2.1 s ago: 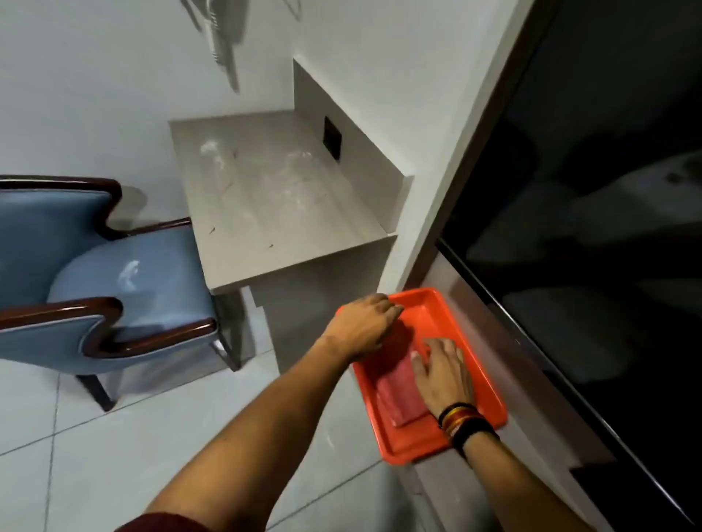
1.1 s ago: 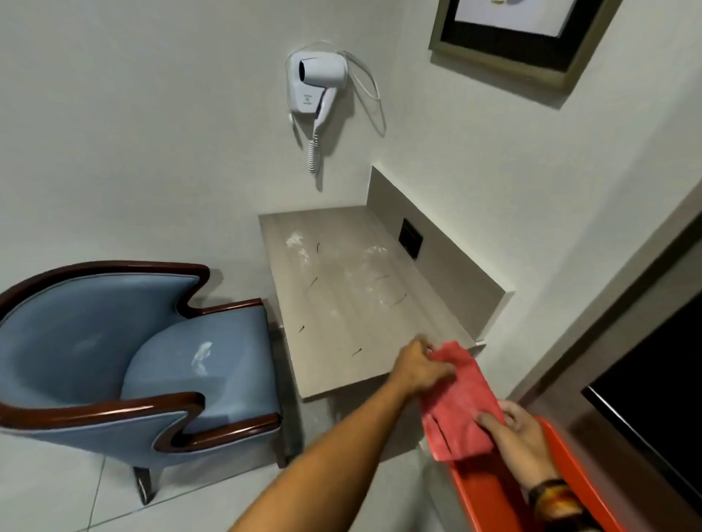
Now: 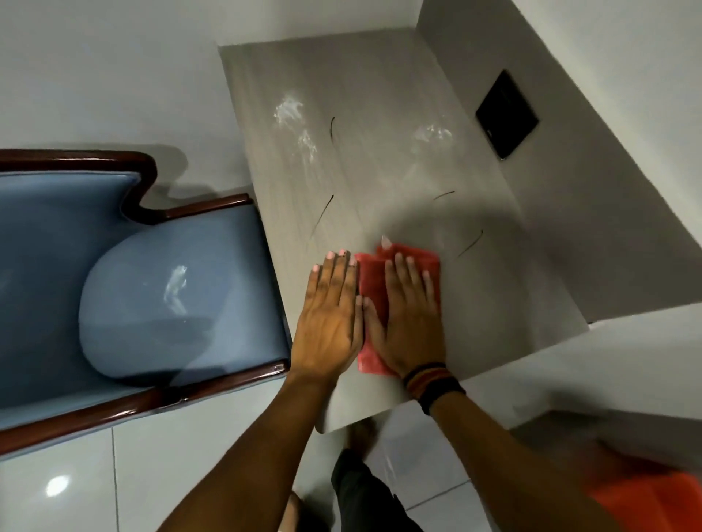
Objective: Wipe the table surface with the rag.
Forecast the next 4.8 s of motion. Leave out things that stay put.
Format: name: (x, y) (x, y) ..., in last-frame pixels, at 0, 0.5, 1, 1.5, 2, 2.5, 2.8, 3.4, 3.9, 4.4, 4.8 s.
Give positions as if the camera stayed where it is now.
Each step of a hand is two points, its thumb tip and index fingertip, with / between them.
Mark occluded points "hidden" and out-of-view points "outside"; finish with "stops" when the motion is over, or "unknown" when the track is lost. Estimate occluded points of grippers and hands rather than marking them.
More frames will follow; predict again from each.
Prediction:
red cleaning rag: (398, 310) (418, 328) (443, 164) (464, 185) (462, 269) (438, 137) (434, 152) (422, 109) (421, 205) (344, 122) (329, 91)
left hand: (356, 297)/(349, 260) (368, 300)/(362, 260) (387, 267)/(378, 233) (388, 267)/(377, 231) (385, 268)/(376, 233) (377, 234)/(378, 195) (374, 230)/(370, 202) stops
right hand: (368, 292)/(393, 259) (383, 314)/(421, 278) (420, 156)/(442, 132) (446, 176)/(464, 155) (440, 251)/(472, 228) (418, 134)/(440, 115) (419, 139)/(440, 121) (414, 99)/(438, 84) (416, 194)/(430, 174) (333, 107)/(347, 90) (311, 86)/(320, 68)

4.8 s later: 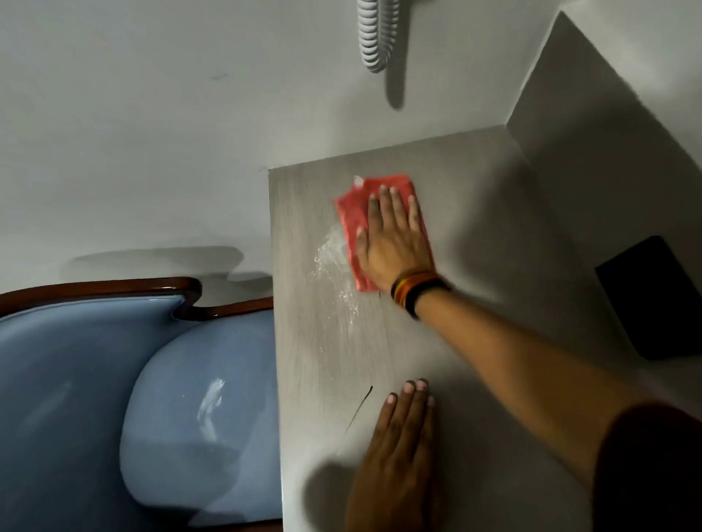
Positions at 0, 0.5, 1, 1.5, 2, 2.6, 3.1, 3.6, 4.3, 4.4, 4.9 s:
red cleaning rag: (384, 231) (358, 244) (359, 271) (359, 240) (322, 376) (320, 205) (331, 490) (362, 284) (348, 489) (362, 442) (389, 347)
left hand: (425, 456)/(426, 404) (424, 452)/(427, 400) (425, 466)/(424, 409) (364, 214)/(329, 195) (345, 371)/(338, 325) (343, 190)/(326, 166) (373, 502)/(361, 435) (392, 276)/(380, 239) (395, 507)/(390, 438) (405, 451)/(402, 392) (428, 373)/(421, 319)
right hand: (362, 229)/(377, 200) (342, 235)/(356, 210) (410, 226)/(430, 208) (426, 252)/(452, 230) (425, 252)/(453, 230) (422, 253)/(451, 230) (422, 257)/(449, 236) (421, 253)/(448, 233) (522, 489)/(555, 455) (514, 484)/(551, 447) (518, 483)/(550, 449)

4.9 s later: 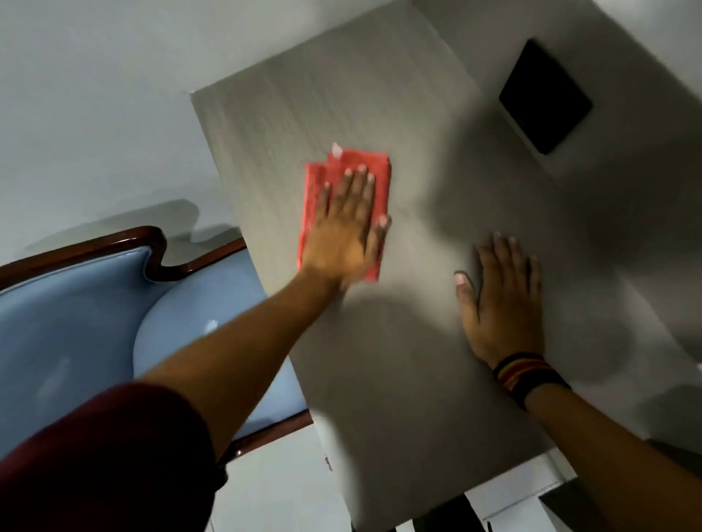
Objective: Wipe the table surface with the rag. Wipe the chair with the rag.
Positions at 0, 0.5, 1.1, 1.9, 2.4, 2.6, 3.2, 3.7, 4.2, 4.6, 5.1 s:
red cleaning rag: (344, 216) (384, 233) (360, 403) (351, 425) (305, 304) (355, 417) (338, 500) (187, 364) (251, 380) (226, 333) (241, 313)
left hand: (379, 219)/(363, 179) (424, 220)/(398, 183) (397, 401)/(369, 354) (378, 426)/(342, 384) (329, 305)/(298, 275) (383, 419)/(344, 379) outside/(344, 512) (165, 384)/(175, 371) (151, 363)/(140, 347) (147, 368)/(133, 354) (148, 368)/(134, 354)
right hand: (464, 274)/(485, 247) (472, 270)/(488, 243) (470, 277)/(487, 249) (471, 280)/(487, 251) (467, 277)/(486, 252) (461, 289)/(479, 257) (285, 451)/(310, 449) (203, 391)/(184, 385) (222, 379)/(250, 345) (201, 328)/(210, 300) (218, 307)/(223, 281)

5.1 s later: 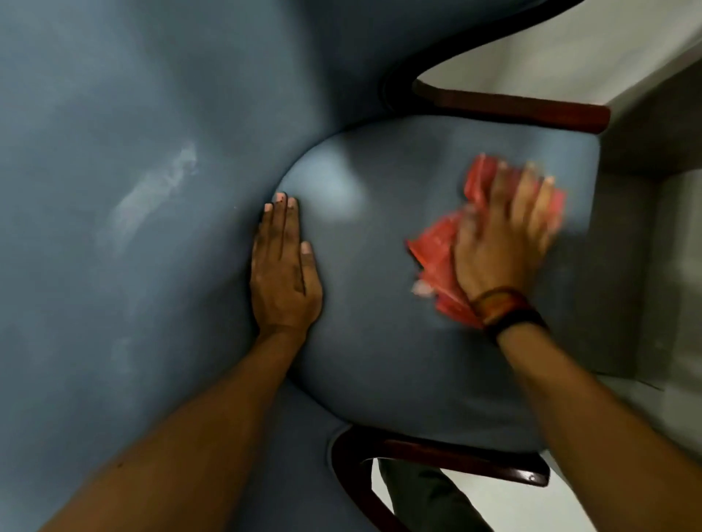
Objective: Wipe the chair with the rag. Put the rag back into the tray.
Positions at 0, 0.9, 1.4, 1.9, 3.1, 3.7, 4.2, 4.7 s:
red cleaning rag: (483, 241) (372, 360) (506, 482) (129, 473) (218, 113) (118, 247) outside hidden
left hand: (299, 242)/(283, 202) (297, 241)/(285, 200) (212, 283)/(257, 200) outside outside outside outside/(77, 254) unknown
right hand: (469, 212)/(504, 168) (357, 371)/(349, 311) (519, 380)/(512, 346) (110, 400)/(201, 357) (210, 68)/(303, 86) (92, 211)/(164, 165) outside/(312, 448) unknown

